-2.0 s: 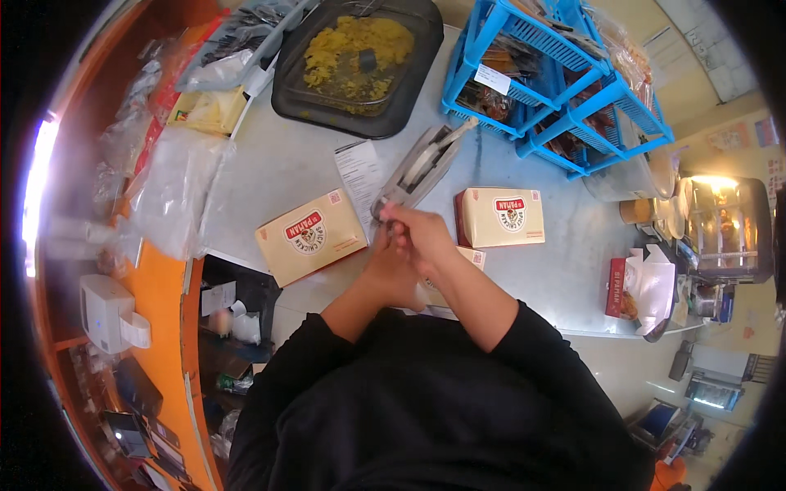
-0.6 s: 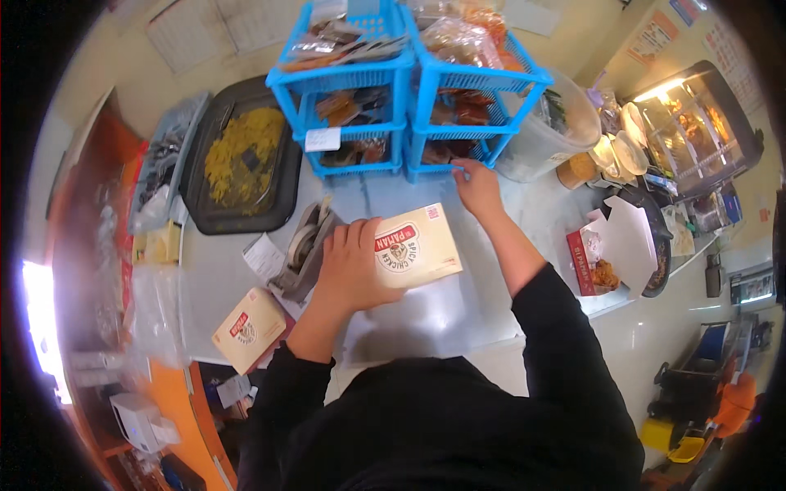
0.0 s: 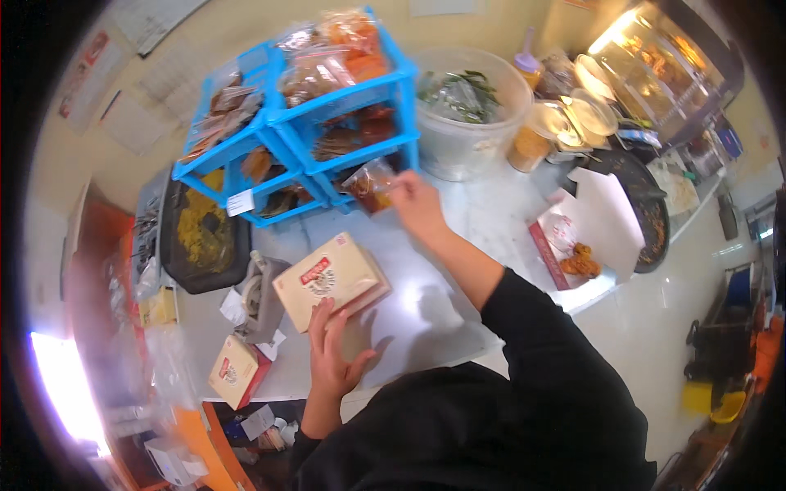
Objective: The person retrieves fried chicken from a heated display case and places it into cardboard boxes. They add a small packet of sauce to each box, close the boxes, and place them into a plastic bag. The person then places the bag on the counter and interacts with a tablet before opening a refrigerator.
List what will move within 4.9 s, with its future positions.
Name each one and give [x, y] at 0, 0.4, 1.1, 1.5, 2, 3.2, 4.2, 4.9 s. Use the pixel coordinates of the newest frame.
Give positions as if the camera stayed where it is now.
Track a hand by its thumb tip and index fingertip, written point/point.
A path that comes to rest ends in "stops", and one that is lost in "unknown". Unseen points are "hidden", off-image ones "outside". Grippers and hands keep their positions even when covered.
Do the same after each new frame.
cream and red chicken box: [577, 239] [578, 237] [529, 287] [496, 320] [501, 321] [488, 317] [490, 318] [494, 322]
small clear sauce packet: [371, 185] [562, 239] [562, 239] [562, 239] [511, 303] [495, 302] stops
fried chicken piece: [580, 261] [580, 261] [580, 261] [459, 322] [482, 327] [508, 330] stops
left hand: [378, 352]/[341, 311] [472, 334]/[461, 293] [488, 349]/[498, 328] [460, 339]/[448, 329] [468, 350]/[464, 333] [463, 350]/[446, 337] [440, 336]/[435, 326] [461, 375]/[453, 339]
right hand: [391, 196]/[394, 191] [626, 219]/[632, 215] [561, 329]/[556, 335] [490, 342]/[486, 339] [531, 309]/[525, 305] [535, 297]/[532, 296] [535, 313]/[542, 318] [557, 323]/[550, 305]

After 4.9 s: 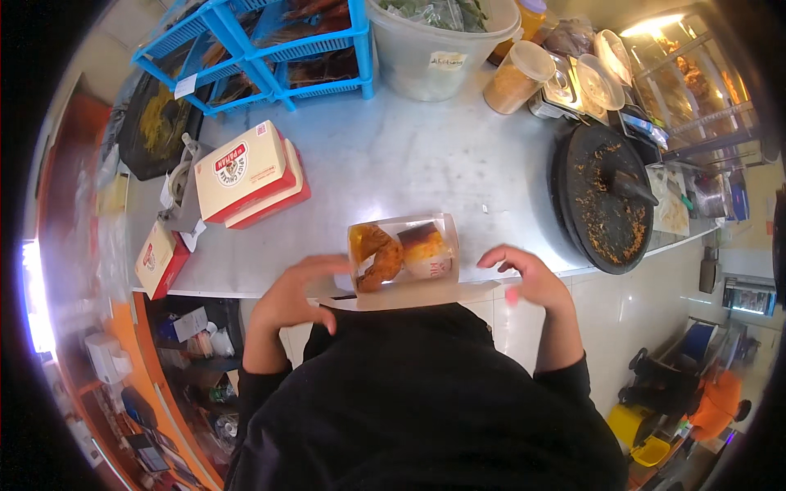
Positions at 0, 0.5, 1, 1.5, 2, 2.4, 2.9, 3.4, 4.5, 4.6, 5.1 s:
cream and red chicken box: [403, 258] [403, 246] [401, 247] [406, 246] [410, 246] [408, 244] [391, 250] [257, 271] [223, 282] stops
left hand: [348, 307]/[352, 264] [366, 266]/[352, 251] [368, 262]/[351, 244] [404, 239]/[391, 208] [403, 234]/[388, 224] [404, 235]/[389, 224] [386, 235]/[371, 218] [267, 300]/[245, 245] [231, 308]/[215, 259] stops
right hand: [481, 286]/[479, 262] [434, 253]/[453, 230] [438, 250]/[453, 233] [417, 227]/[416, 210] [417, 224]/[418, 216] [415, 223]/[419, 220] [405, 228]/[407, 219] [264, 250]/[262, 240] [189, 226]/[193, 230] [190, 233]/[194, 237] [219, 222]/[228, 225]

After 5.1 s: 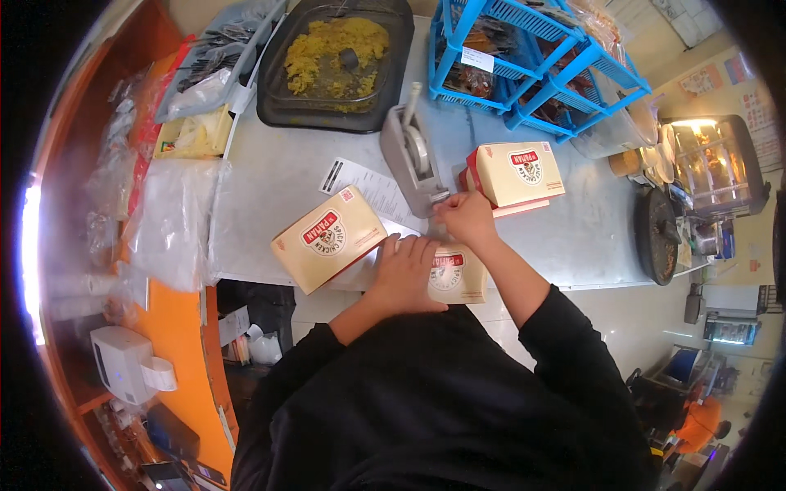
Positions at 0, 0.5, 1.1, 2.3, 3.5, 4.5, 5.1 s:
cream and red chicken box: [442, 274] [447, 273] [452, 278] hidden hidden [375, 266] [375, 266]
large clear plastic bag: hidden hidden hidden [181, 221] [195, 193] [243, 171] [267, 182]
left hand: [443, 305]/[434, 244] [442, 302]/[438, 245] [446, 305]/[439, 245] [197, 301]/[190, 290] [178, 234]/[182, 230] [179, 224]/[183, 208] [235, 218]/[243, 203]
right hand: [434, 209]/[440, 214] [454, 232]/[454, 221] [451, 243]/[451, 238] [184, 203]/[170, 199] [230, 184]/[233, 182] [301, 40]/[309, 50] [251, 199]/[252, 197]

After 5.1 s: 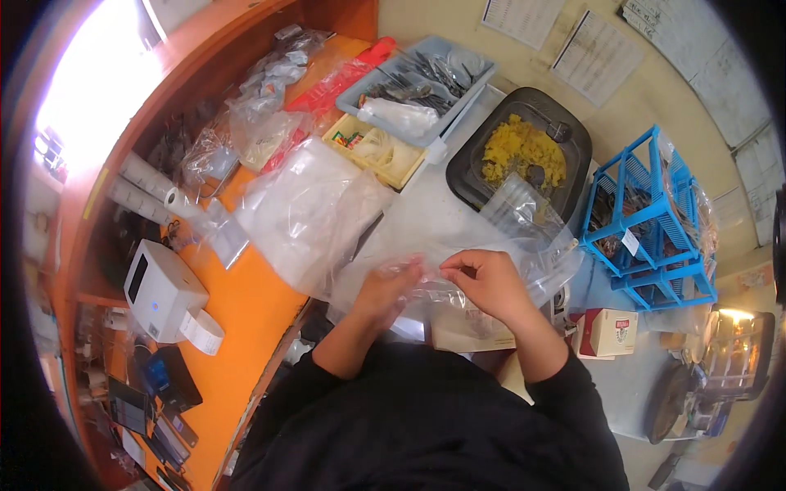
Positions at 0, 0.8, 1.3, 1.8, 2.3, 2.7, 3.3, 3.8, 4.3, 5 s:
large clear plastic bag: [467, 264] [402, 294] [423, 273] [408, 275] [361, 232] [342, 240] [344, 238] [359, 265] [376, 262] [374, 267]
thin clear plastic glove: hidden hidden hidden hidden hidden [391, 118] [403, 97] hidden hidden hidden
thin clear plastic glove: hidden hidden hidden hidden hidden hidden hidden hidden [389, 118] [373, 267]
left hand: [418, 274]/[420, 259] [337, 272]/[334, 259] [347, 264]/[339, 259] [306, 274]/[304, 291] [298, 243]/[284, 225] [280, 246]/[284, 250] [295, 236]/[296, 242] [306, 274]/[307, 280] [328, 287]/[328, 291] [325, 275]/[326, 283]
right hand: [452, 273]/[452, 271] [472, 309]/[474, 298] [519, 277]/[528, 276] [505, 265]/[521, 278] [441, 212]/[452, 202] [404, 129]/[406, 128] [417, 103]/[417, 105] [382, 250]/[374, 246] [406, 128]/[409, 127] [387, 279]/[384, 276]

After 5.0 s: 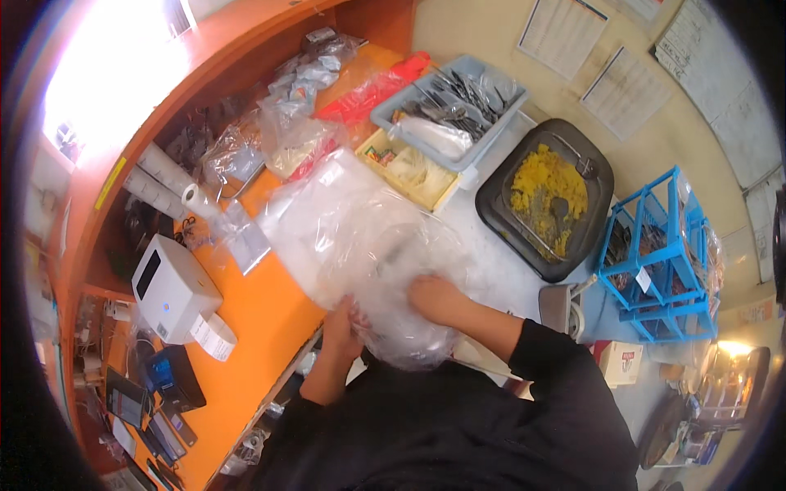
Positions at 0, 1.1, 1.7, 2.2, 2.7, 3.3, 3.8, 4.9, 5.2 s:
cream and red chicken box: [481, 357] [466, 316] [513, 301] [513, 301] [513, 301] [513, 301] [513, 301] [513, 301] hidden
cream and red chicken box: [618, 362] [618, 362] [618, 362] [618, 362] [618, 362] [614, 354] [513, 328] [516, 292] [516, 292]
cream and red chicken box: hidden [594, 369] [594, 369] [594, 369] [594, 369] [594, 369] [594, 369] [589, 392] [521, 360]
cream and red chicken box: [533, 394] [533, 394] [533, 397] [508, 371] [449, 299] [466, 317] stops
large clear plastic bag: [399, 288] [453, 305] [457, 302] [450, 306] [477, 319] [489, 313] [486, 319] [474, 312] [477, 312]
left hand: [349, 293]/[350, 301] [420, 320]/[424, 326] [393, 320]/[383, 306] [427, 365]/[421, 352] [439, 374]/[449, 333] [421, 319]/[408, 276] [447, 357]/[449, 313] [429, 328]/[420, 283] [445, 369]/[454, 319]
right hand: [412, 302]/[409, 298] [458, 321]/[477, 258] [527, 426]/[545, 378] [501, 386]/[514, 325] [442, 316]/[458, 284] [611, 379]/[636, 335] [513, 344]/[529, 287] [577, 414]/[608, 386] [532, 395]/[543, 333]

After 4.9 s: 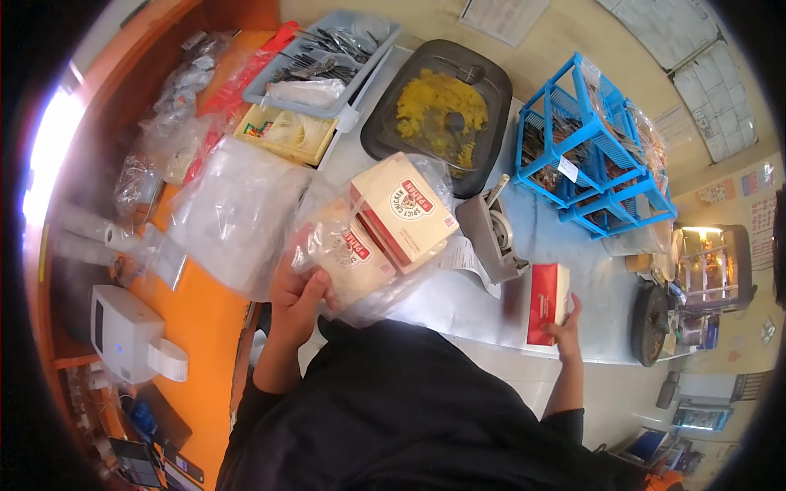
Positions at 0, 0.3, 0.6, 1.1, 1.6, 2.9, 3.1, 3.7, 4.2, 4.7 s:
cream and red chicken box: [405, 209] [405, 209] [405, 209] [405, 209] [405, 209] hidden hidden [394, 201] [442, 205] [353, 177]
cream and red chicken box: [548, 303] [437, 281] [340, 236] [347, 251] [347, 251] [347, 251] [346, 254] [345, 261] [391, 286] [290, 273]
cream and red chicken box: [348, 252] [348, 252] hidden hidden hidden hidden hidden hidden hidden [369, 345]
large clear plastic bag: [368, 243] [365, 241] [365, 243] [370, 233] [379, 236] [401, 289] [369, 263] [360, 228] [408, 234] [338, 227]
left hand: [324, 273]/[305, 229] [351, 311]/[344, 255] [357, 334]/[343, 264] [415, 303]/[422, 286] [414, 295]/[419, 282] [417, 322]/[366, 198] [414, 266]/[377, 210] [341, 195]/[339, 183] [405, 125]/[392, 123] [290, 125]/[264, 121]
right hand: [541, 329]/[569, 292] [466, 318]/[456, 247] [360, 266]/[357, 221] [428, 204]/[430, 210] [453, 208]/[459, 208] [379, 209]/[397, 114] [347, 211]/[370, 136] [464, 269]/[484, 228] [412, 243]/[428, 206] [351, 251]/[350, 229]

